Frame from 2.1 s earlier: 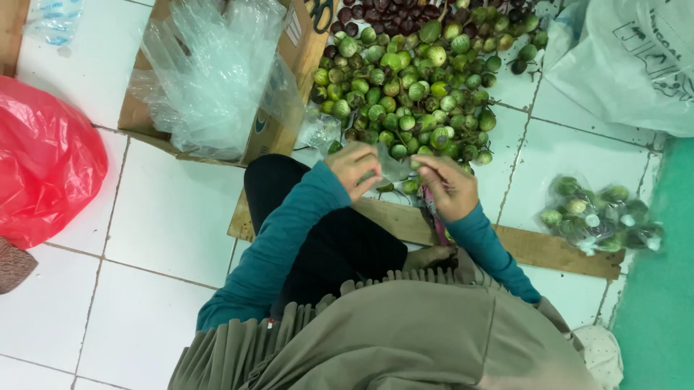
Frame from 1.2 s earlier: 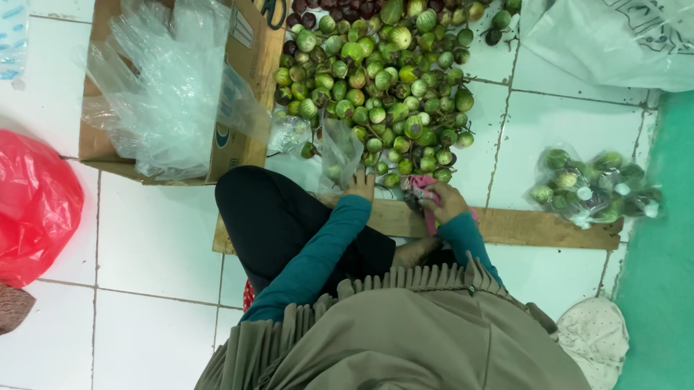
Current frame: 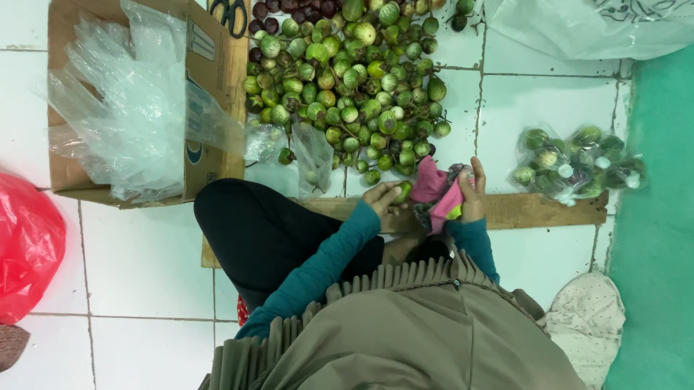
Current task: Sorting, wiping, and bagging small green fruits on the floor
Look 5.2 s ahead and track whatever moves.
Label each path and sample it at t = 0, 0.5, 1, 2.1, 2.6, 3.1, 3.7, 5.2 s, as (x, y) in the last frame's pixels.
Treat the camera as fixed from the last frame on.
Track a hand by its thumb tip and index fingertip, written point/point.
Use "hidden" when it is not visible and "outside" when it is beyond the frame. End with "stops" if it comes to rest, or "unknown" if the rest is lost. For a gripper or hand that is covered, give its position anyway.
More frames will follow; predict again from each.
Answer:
pink cloth: (436, 193) (437, 185) (405, 189) (422, 164) (413, 182) (400, 191) (395, 192) (391, 197)
small green fruit: (402, 193) (418, 212) hidden hidden (406, 200) hidden hidden hidden
left hand: (401, 189)/(402, 182) (415, 214)/(414, 202) (405, 203)/(402, 190) (392, 186)/(380, 154) (414, 204)/(400, 160) (408, 216)/(395, 169) (402, 206)/(381, 174) (395, 209)/(376, 169)
right hand: (463, 173)/(476, 162) (459, 168)/(474, 156) (407, 175)/(423, 151) (401, 184)/(410, 151) (423, 174)/(428, 162) (398, 184)/(400, 176) (388, 194)/(391, 180) (383, 192)/(390, 186)

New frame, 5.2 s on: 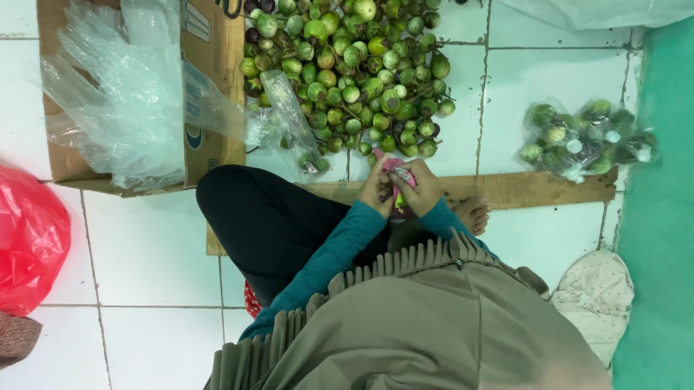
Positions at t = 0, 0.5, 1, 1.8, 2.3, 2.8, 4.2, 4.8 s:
pink cloth: (398, 181) (408, 183) (408, 172) (411, 178) (401, 168) (418, 166) (485, 182) (432, 223)
small green fruit: hidden (397, 183) (394, 180) (392, 178) (397, 189) (402, 199) (387, 183) (377, 144)
left hand: (402, 193)/(383, 152) (395, 188)/(394, 163) (389, 175)/(396, 174) (384, 170)/(388, 166) (398, 185)/(392, 177) (401, 190)/(393, 177) (381, 178)/(381, 177) (362, 152)/(344, 126)
right hand: (390, 176)/(397, 170) (405, 177)/(409, 165) (398, 194)/(401, 165) (407, 175)/(414, 170) (397, 173)/(410, 143) (422, 158)/(443, 135) (491, 186)/(505, 176) (389, 148)/(385, 128)

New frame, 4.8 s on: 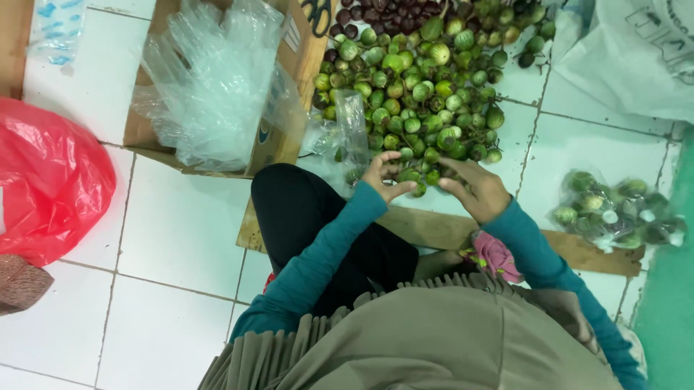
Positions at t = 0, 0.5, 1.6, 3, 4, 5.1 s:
small clear plastic bag: (351, 135) (352, 148) (412, 169) (407, 182) (390, 179) (400, 212)
small green fruit: (432, 175) (426, 147) (423, 139) hidden hidden hidden
left hand: (413, 180)/(398, 153) (361, 110)/(353, 88) (429, 176)/(430, 172) (413, 172)/(406, 169) (418, 203)/(428, 203) (407, 215)/(410, 235)
right hand: (443, 181)/(441, 162) (421, 127)/(420, 129) (448, 130)/(451, 134) (419, 178)/(421, 178) (411, 194)/(442, 109) (448, 156)/(449, 141)

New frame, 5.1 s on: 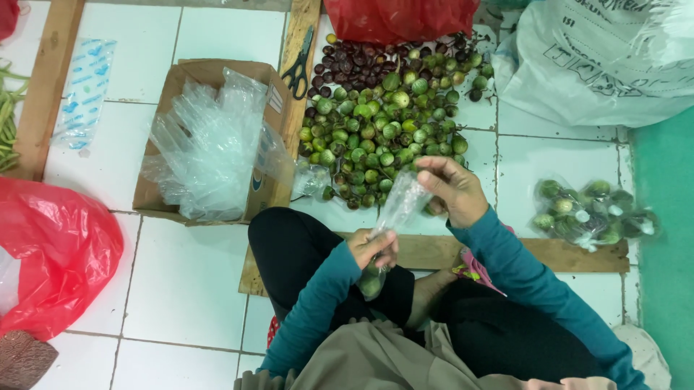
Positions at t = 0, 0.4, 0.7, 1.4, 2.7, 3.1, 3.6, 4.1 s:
small clear plastic bag: (388, 230) (389, 229) (391, 229) (375, 251) (373, 273) (388, 232) (399, 237) (411, 228)
left hand: (395, 232)/(401, 251) (383, 225)/(403, 246) (380, 226)/(401, 244) (379, 238)/(386, 257) (390, 244)/(392, 261) (382, 236)/(381, 253) (401, 228)/(392, 246) (411, 228)/(415, 202)
right hand: (418, 174)/(418, 163) (400, 202)/(400, 199) (418, 187)/(413, 178) (402, 196)/(402, 205) (393, 235)/(380, 223) (438, 191)/(445, 196) (401, 241)/(400, 232) (415, 207)/(415, 217)

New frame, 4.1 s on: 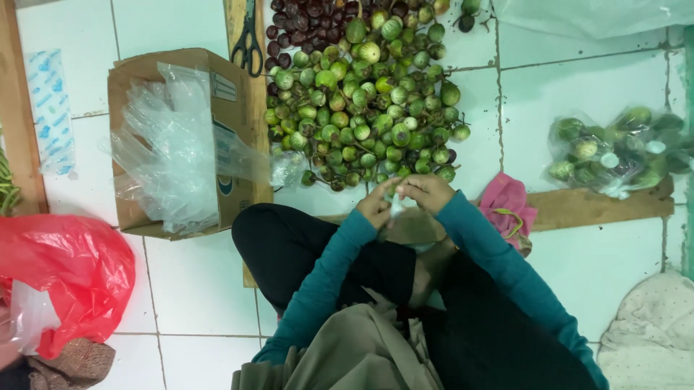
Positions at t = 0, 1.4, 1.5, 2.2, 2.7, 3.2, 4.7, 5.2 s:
small clear plastic bag: (397, 208) (394, 213) (394, 214) (394, 214) (397, 214) (420, 206) (592, 89) (592, 89)
left hand: (397, 208)/(399, 177) (394, 205)/(390, 204) (391, 200)/(385, 199) (388, 200)/(386, 196) (393, 206)/(397, 200) (423, 191)/(424, 187) (352, 182)/(350, 166) (331, 179)/(334, 168)
right hand: (398, 184)/(400, 195) (398, 200)/(399, 200) (396, 201)/(398, 197) (395, 197)/(393, 178) (400, 198)/(401, 196) (430, 189)/(434, 186) (355, 176)/(342, 172) (403, 166)/(395, 158)

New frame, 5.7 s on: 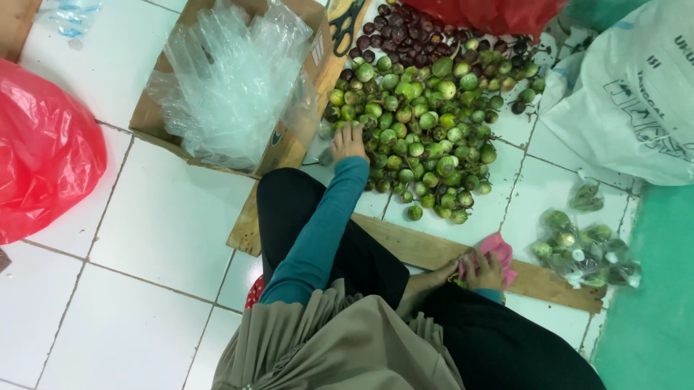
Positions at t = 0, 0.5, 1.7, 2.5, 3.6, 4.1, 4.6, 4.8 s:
pink cloth: (490, 260) (501, 263) (478, 236) (493, 228) (458, 229) (456, 219) (463, 223) (440, 224)
pale green striped fruit: hidden (379, 147) (453, 219) (438, 210) hidden hidden hidden hidden
left hand: (360, 151)/(360, 127) (387, 155)/(370, 130) (446, 217)/(445, 185) (427, 200)/(440, 211) (443, 221)/(443, 210) (432, 214)/(431, 208) (437, 212)/(432, 206) (431, 213)/(429, 209)
right hand: (463, 258)/(477, 246) (506, 246)/(513, 243) (485, 200)/(479, 193) (509, 214)/(516, 199) (446, 215)/(456, 208) (434, 226)/(460, 189) (449, 234)/(469, 194) (427, 229)/(435, 207)

